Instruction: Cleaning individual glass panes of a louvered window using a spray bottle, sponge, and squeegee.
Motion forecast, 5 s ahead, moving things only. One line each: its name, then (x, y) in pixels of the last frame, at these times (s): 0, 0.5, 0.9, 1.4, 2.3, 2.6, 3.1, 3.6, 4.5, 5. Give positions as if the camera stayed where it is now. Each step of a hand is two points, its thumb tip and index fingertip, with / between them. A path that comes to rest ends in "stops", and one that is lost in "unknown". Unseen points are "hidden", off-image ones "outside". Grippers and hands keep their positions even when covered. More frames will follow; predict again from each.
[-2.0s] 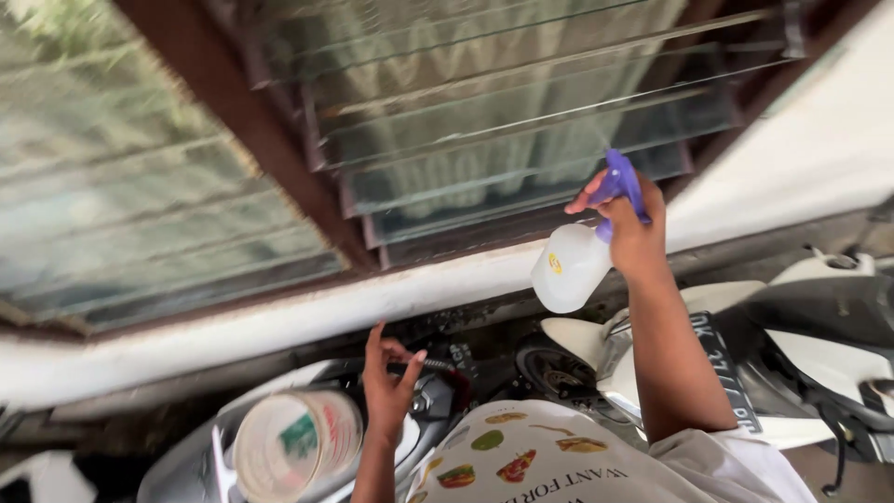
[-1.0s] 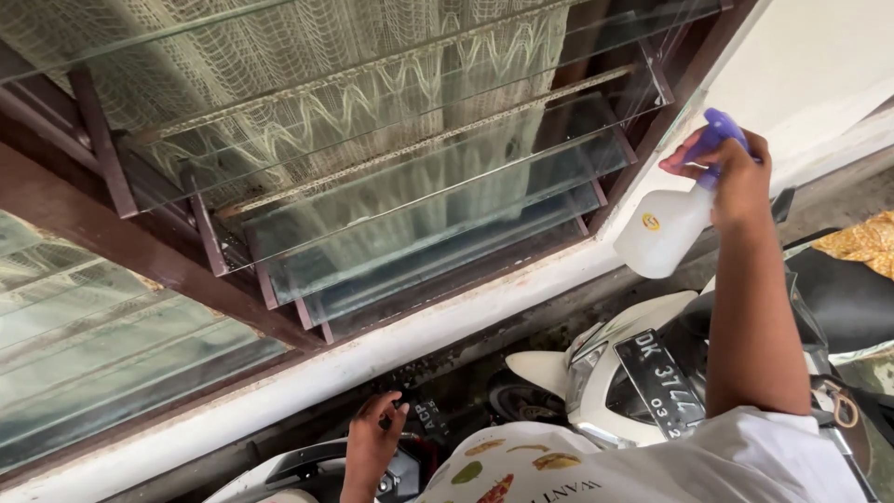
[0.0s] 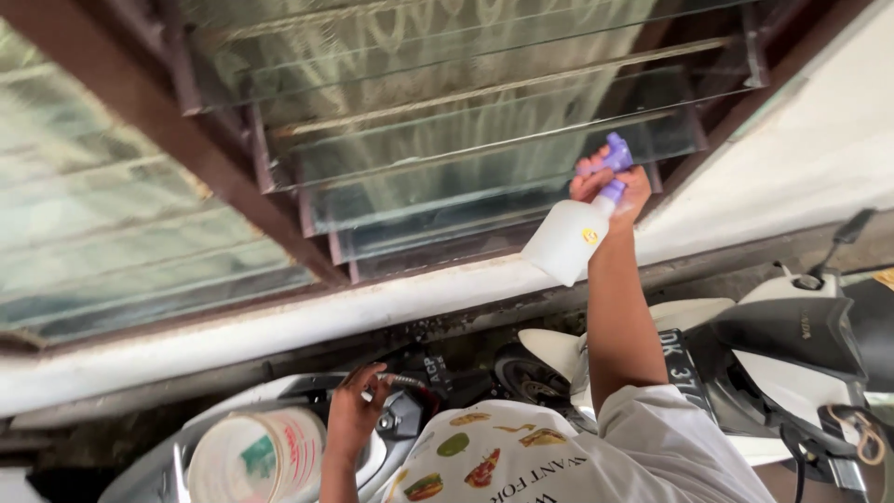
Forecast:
white spray bottle with purple trigger: (576, 229) (483, 257) (394, 344) (345, 428) (380, 419) stops
green scouring sponge: (258, 457) (258, 457) (258, 457) (258, 457) (258, 457) (258, 457) (293, 428) (276, 439) (235, 464) (207, 461)
left hand: (390, 382)/(385, 367) (358, 416)/(353, 406) (320, 468)/(302, 456) outside outside outside outside outside outside (201, 469)/(201, 464)
right hand: (621, 176)/(606, 152) (502, 192)/(480, 181) (368, 309)/(355, 281) (342, 413)/(335, 394) (400, 398)/(406, 367) (279, 429)/(274, 433) (287, 434)/(277, 446) (264, 436)/(270, 428) (245, 462)/(223, 462) (223, 468)/(203, 457)

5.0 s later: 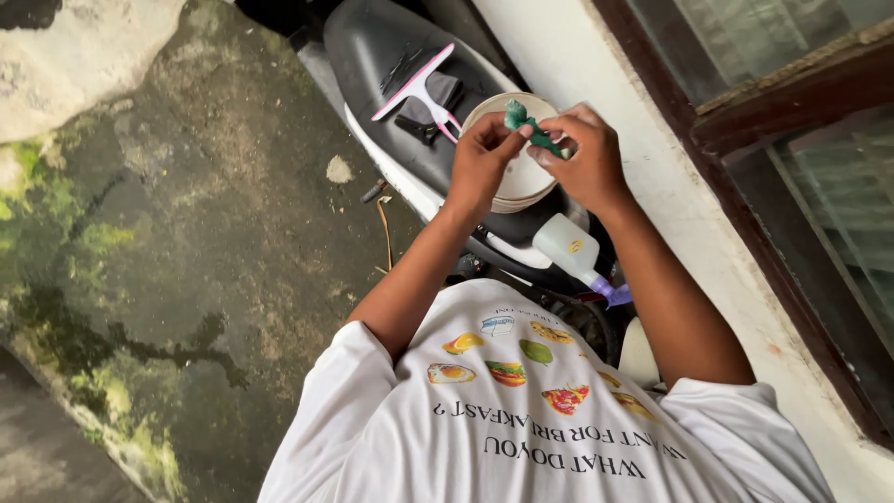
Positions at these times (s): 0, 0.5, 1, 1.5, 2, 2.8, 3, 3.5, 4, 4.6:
green scouring sponge: (531, 129) (545, 108) (560, 118) (632, 193) outside outside outside outside outside outside
left hand: (529, 130)/(523, 122) (545, 113)/(537, 115) (513, 99)/(511, 102) (613, 165)/(610, 132) (679, 218)/(696, 202) (865, 218)/(872, 218) (839, 213)/(841, 216) (796, 209)/(795, 215) (872, 277)/(846, 279) (719, 226)/(718, 234)
right hand: (535, 151)/(542, 126) (585, 131)/(582, 119) (602, 118)/(602, 121) (629, 210)/(630, 189) outside outside outside outside outside outside

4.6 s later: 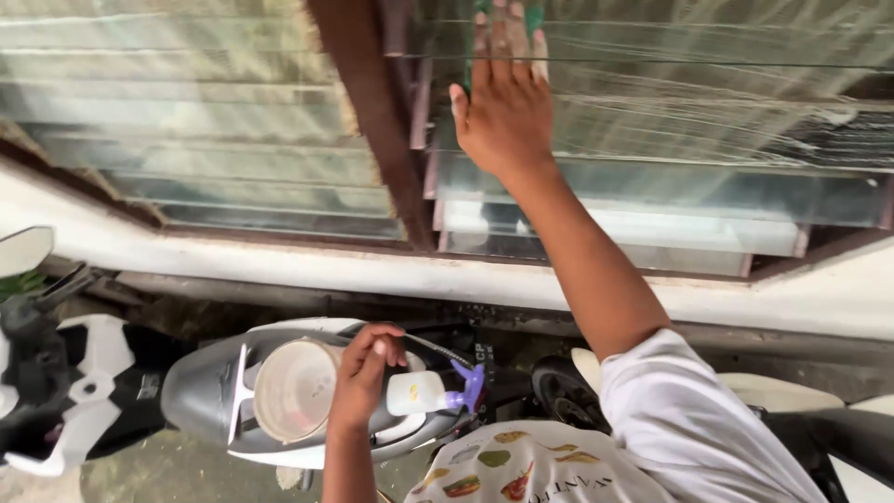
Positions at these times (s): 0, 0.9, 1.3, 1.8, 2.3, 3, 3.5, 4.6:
green scouring sponge: (503, 35) (574, 25) (758, 47) outside outside (893, 130) (804, 137) (700, 91)
left hand: (383, 342)/(401, 338) (295, 391)/(325, 387) (355, 356)/(377, 349) (409, 309)/(429, 311) (406, 294)/(427, 298) (429, 312)/(454, 326) (414, 323)/(444, 335) (383, 344)/(424, 351)
right hand: (451, 82)/(482, 20) (499, 99)/(526, 46) (692, 88)/(729, 29) (885, 136)/outside outside outside outside/(878, 128) (779, 131)/(727, 72)

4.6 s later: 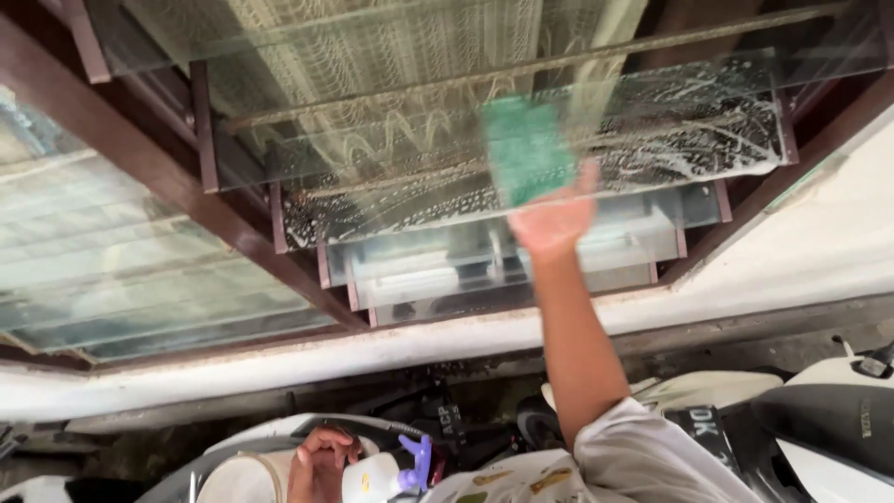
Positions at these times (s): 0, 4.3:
green scouring sponge: (527, 149) (753, 128)
left hand: (300, 451)/(349, 444) (340, 429)/(360, 417)
right hand: (602, 168)/(540, 131) (725, 159)/(718, 132)

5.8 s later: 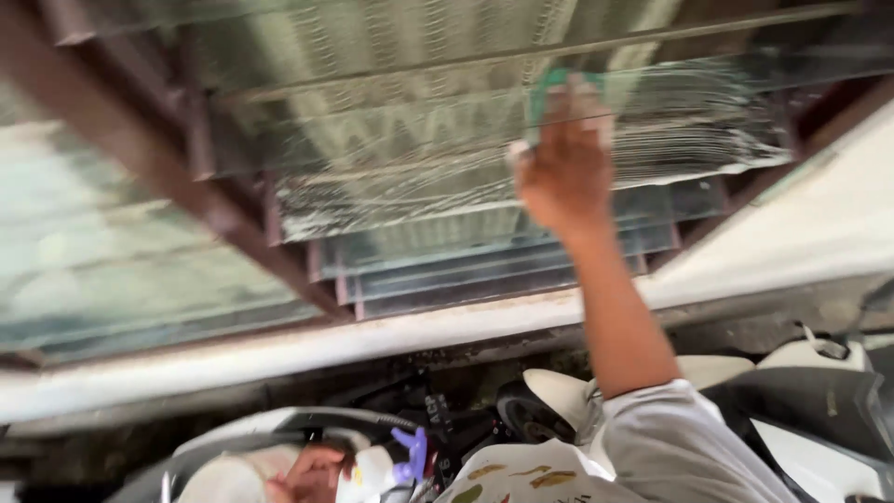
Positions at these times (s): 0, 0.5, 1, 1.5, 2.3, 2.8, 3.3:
green scouring sponge: (564, 98) (284, 185) (603, 104) (730, 119) (764, 191) (664, 166) (434, 205)
left hand: (267, 483)/(341, 459) outside outside (318, 493)/(326, 478) (244, 483)/(314, 485) (235, 500)/(311, 488) outside
right hand: (523, 142)/(558, 86) (262, 240)/(265, 178) (576, 146)/(590, 93) (723, 158)/(737, 111) (766, 216)/(785, 202) (679, 184)/(669, 164) (453, 205)/(448, 206)

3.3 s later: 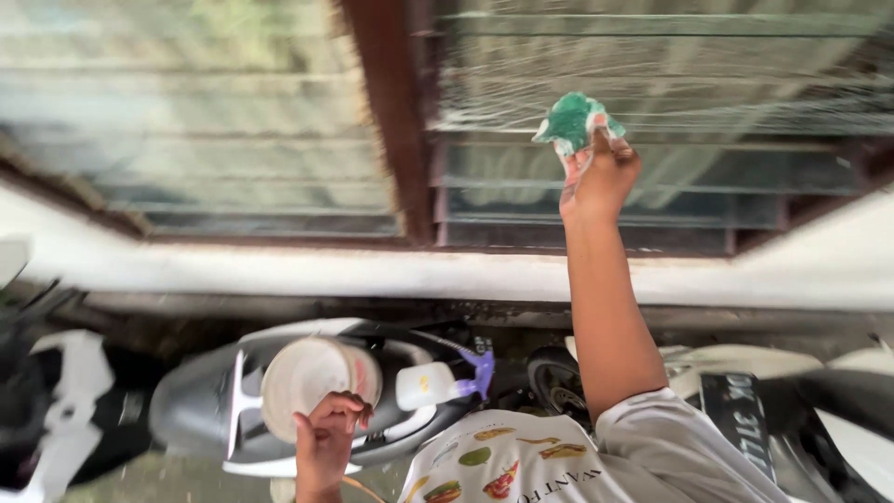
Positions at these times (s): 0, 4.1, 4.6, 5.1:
green scouring sponge: (574, 122) (323, 385) (323, 385) hidden
pink and white squeegee: (240, 404) (441, 100) (550, 81) (734, 70)
right hand: (595, 125)/(589, 124) (476, 110)/(470, 101) (569, 99)/(556, 92) (735, 99)/(711, 70)

